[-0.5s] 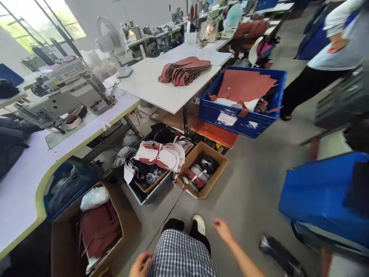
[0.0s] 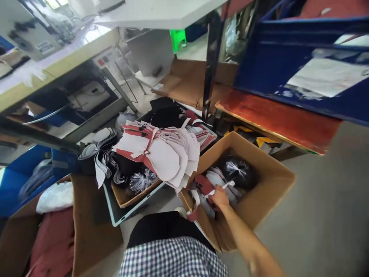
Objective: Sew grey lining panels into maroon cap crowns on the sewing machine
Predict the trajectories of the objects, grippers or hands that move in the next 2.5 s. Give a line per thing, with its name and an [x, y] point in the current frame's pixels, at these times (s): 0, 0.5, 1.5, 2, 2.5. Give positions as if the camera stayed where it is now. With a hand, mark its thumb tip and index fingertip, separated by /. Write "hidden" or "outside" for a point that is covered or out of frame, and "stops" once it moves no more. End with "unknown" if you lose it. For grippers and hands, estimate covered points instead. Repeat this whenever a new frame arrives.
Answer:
tied bundle of grey lining panels: [212, 200] [226, 207] hidden hidden [148, 267]
small tied bundle of maroon and grey panels: [219, 182] [219, 182] [219, 182] [219, 182] [221, 199]
right hand: [208, 192]/[212, 189] [228, 197]/[226, 188] [210, 193]/[213, 192] [197, 192]/[199, 188] [218, 200]/[221, 195]

